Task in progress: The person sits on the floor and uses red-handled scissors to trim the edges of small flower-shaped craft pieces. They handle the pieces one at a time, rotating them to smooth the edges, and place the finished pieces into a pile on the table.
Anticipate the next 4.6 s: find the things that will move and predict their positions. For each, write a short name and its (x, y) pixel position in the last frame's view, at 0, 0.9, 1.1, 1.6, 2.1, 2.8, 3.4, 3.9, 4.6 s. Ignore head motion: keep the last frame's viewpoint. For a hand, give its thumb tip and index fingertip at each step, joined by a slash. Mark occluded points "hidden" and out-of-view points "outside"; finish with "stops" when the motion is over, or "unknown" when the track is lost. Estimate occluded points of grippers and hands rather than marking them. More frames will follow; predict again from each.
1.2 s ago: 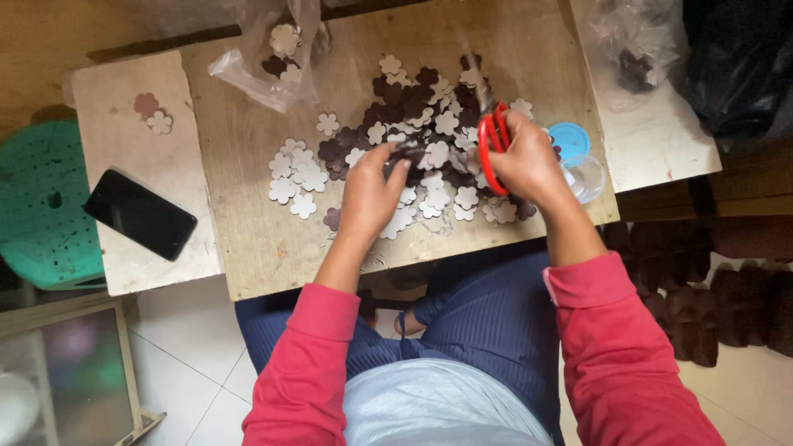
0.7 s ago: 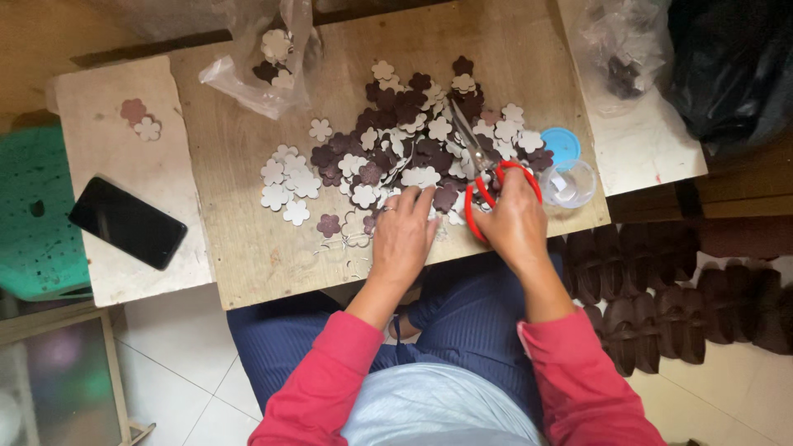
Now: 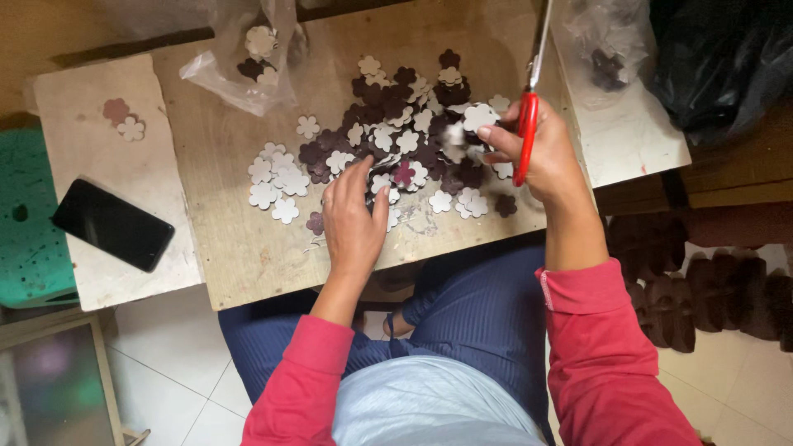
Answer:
red-handled scissors: (530, 99) (496, 180) (483, 167) (542, 116) (451, 115) (568, 130) (494, 116) (477, 98) (465, 109)
large pile of brown and white flower pieces: (409, 136) (435, 131) (424, 136) (424, 133) (414, 138) (432, 135) (422, 138) (412, 143) (412, 143)
small pile of white flower pieces: (278, 180) (278, 180) (278, 180) (278, 180) (278, 180) (278, 180) (278, 180) (240, 183) (247, 178)
left hand: (386, 185)/(370, 152) (421, 168)/(384, 121) (391, 193)/(355, 150) (414, 197)/(382, 149) (398, 230)/(357, 192) (397, 167)/(348, 126) (398, 129)/(348, 90) (318, 151)/(264, 120) (326, 159)/(301, 115)
right hand: (478, 122)/(502, 109) (485, 198)/(506, 186) (475, 186)/(493, 175) (516, 132)/(545, 130) (447, 132)/(470, 107) (554, 154)/(587, 141) (481, 135)/(517, 113) (459, 93)/(492, 84) (478, 171)/(507, 147)

